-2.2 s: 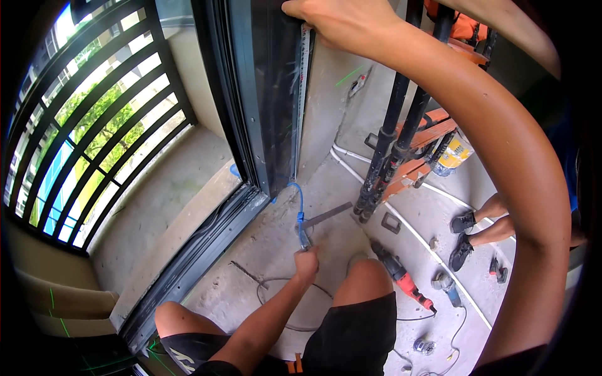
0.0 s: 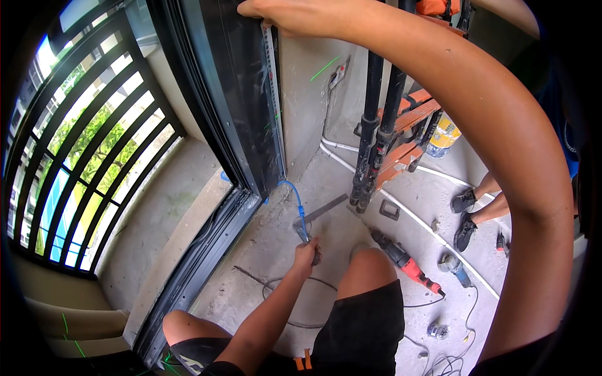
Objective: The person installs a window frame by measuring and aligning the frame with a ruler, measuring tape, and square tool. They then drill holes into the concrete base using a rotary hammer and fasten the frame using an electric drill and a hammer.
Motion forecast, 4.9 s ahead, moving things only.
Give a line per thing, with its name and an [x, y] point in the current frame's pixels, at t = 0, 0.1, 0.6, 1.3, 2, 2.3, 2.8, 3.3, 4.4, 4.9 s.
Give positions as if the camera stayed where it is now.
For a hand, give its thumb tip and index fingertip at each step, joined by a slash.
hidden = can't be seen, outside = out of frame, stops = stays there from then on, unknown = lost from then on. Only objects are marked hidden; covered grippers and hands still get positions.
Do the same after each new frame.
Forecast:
orange tape measure: [268, 38] [269, 40] [348, 81] [413, 199] [424, 261] [412, 266] [353, 220] [351, 248] hidden hidden
steel try square: [324, 209] [324, 209] [324, 209] [324, 209] [324, 209] [324, 209] [324, 209] [324, 209] [181, 354] [173, 347]
air wedge pump bulb with blue hose: [309, 244] [310, 245] [301, 241] [301, 221] [294, 208] [286, 219] [288, 210] [275, 221] stops
left hand: [318, 237]/[317, 245] [317, 237]/[317, 244] [305, 234]/[306, 241] [310, 207]/[311, 216] [303, 205]/[294, 203] [295, 215]/[290, 219] [297, 206]/[299, 211] [307, 241]/[293, 245] outside outside
right hand: [265, 12]/[260, 9] [266, 13]/[259, 10] [371, 48]/[377, 43] [416, 199]/[418, 196] [423, 263]/[428, 262] [410, 268]/[415, 271] [377, 262]/[374, 268] [343, 235]/[342, 245] [178, 371]/[189, 373] [169, 366]/[179, 365]

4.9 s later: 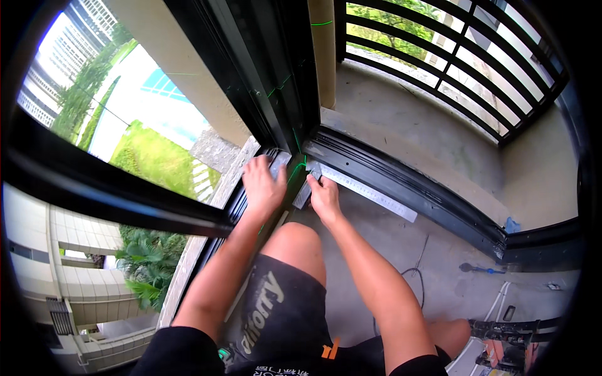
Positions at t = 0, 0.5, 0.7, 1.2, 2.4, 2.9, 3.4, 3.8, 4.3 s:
steel try square: [357, 189] [334, 171] [334, 171] [337, 174] [339, 176] [339, 177] [339, 175] stops
left hand: [286, 170]/[269, 159] [279, 172]/[258, 161] [281, 173]/[261, 163] [288, 185]/[275, 164] [276, 182]/[271, 153] [278, 183]/[270, 153] [284, 183]/[273, 157] stops
right hand: [308, 173]/[309, 185] [293, 169]/[290, 176] [293, 169]/[291, 180] [289, 170]/[288, 179] unknown

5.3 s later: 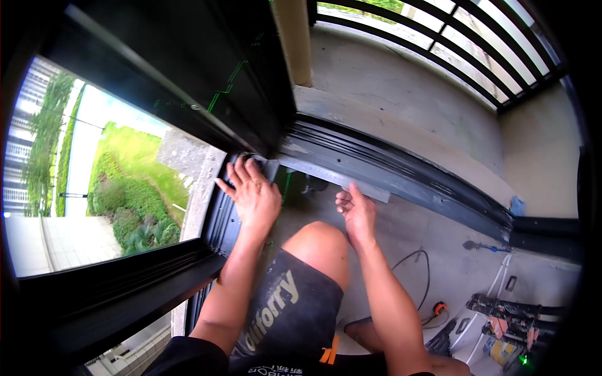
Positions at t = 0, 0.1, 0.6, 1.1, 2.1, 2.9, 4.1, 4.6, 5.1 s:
left hand: [269, 184]/[247, 160] [269, 184]/[248, 159] [257, 179]/[239, 154] [258, 183]/[240, 156] [262, 184]/[243, 156] stops
right hand: [350, 186]/[341, 190] [354, 187]/[346, 190] [488, 257]/[483, 258] [534, 242]/[526, 241] [441, 243]/[438, 242] [380, 194]/[370, 203] [375, 196]/[369, 201] [372, 195]/[368, 201] [387, 206]/[387, 204]

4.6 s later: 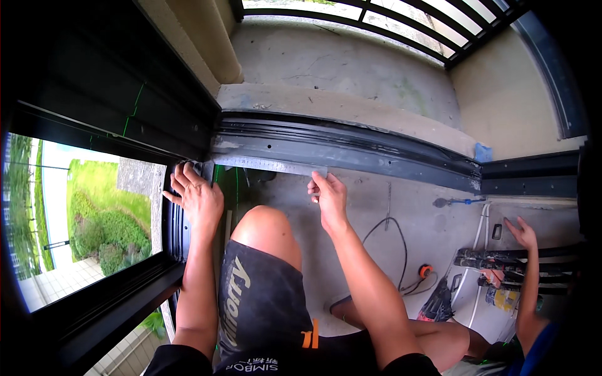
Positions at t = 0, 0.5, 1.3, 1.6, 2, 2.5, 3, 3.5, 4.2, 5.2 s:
steel try square: [264, 164] [266, 165] [266, 167] [266, 167] [267, 167] [266, 167] [267, 167] [268, 167] [276, 208] [368, 222]
red rotary hammer: [434, 306] [434, 306] [434, 306] [434, 306] [434, 306] [434, 306] [434, 306] [434, 306] [434, 306] [424, 318]
left hand: [211, 185]/[184, 164] [210, 185]/[184, 164] [208, 187]/[184, 164] [208, 187]/[184, 165] [207, 187]/[185, 165] [207, 188]/[184, 166] [206, 186]/[184, 165] [206, 188]/[183, 164] [224, 199]/[221, 172] [301, 181]/[302, 172]
right hand: [315, 173]/[313, 180] [332, 181]/[333, 178] [453, 134]/[457, 147] [455, 144]/[458, 150] [455, 145]/[456, 153] [461, 143]/[461, 146] [463, 147]/[460, 151] [394, 198]/[394, 193] [372, 275]/[374, 273] [411, 341]/[417, 342]

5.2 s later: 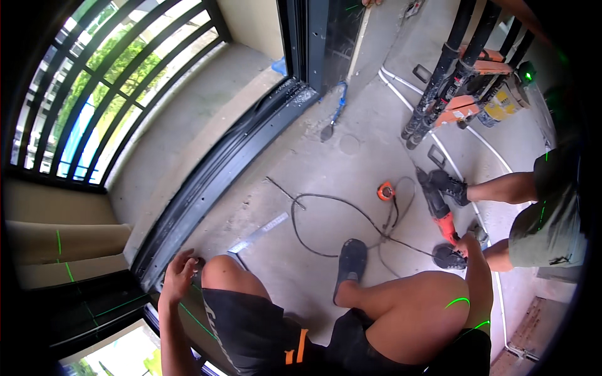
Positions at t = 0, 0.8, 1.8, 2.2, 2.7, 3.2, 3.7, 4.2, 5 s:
red rotary hammer: [442, 216] [471, 200] [416, 149] [412, 170] [457, 202] [409, 208] [371, 220] stops
left hand: [192, 260]/[193, 252] [415, 180]/[428, 206] [315, 110]/[372, 108] [312, 124]/[384, 121] [354, 202]/[339, 176] [228, 184]/[206, 150] [211, 165]/[194, 140] [216, 182]/[202, 150] [241, 128]/[228, 116]
right hand: [457, 241]/[465, 234] [488, 248]/[499, 237] [475, 228]/[471, 215] [481, 258]/[482, 238] [484, 238]/[479, 234] [421, 233]/[414, 230] [382, 255]/[382, 261] [422, 348]/[432, 348] [430, 337]/[442, 330]

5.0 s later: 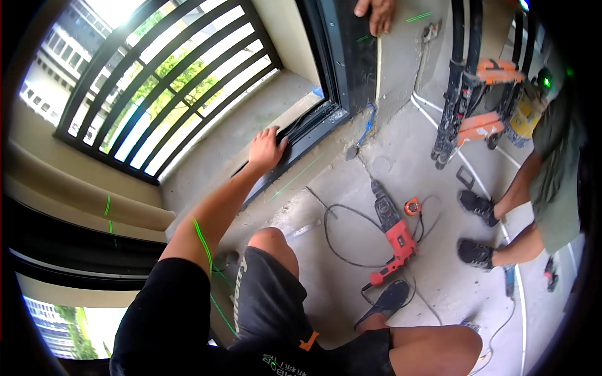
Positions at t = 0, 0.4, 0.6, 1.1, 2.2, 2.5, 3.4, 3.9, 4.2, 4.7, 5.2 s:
blue electric drill: hidden [483, 318] [496, 235] [311, 61] [276, 66] [267, 67] [266, 68] [270, 71] [273, 69] [276, 67] [279, 67]
left hand: [286, 139]/[276, 129] [294, 128]/[287, 131] [296, 129]/[288, 134] [295, 128]/[287, 137] [300, 131]/[293, 139] [301, 131]/[294, 139] [302, 132]/[295, 138] [307, 38]/[319, 48] stops
right hand: [444, 366]/[458, 361] [490, 346]/[494, 330] [515, 278]/[519, 252] [387, 73]/[379, 58] [323, 74]/[326, 71] stops

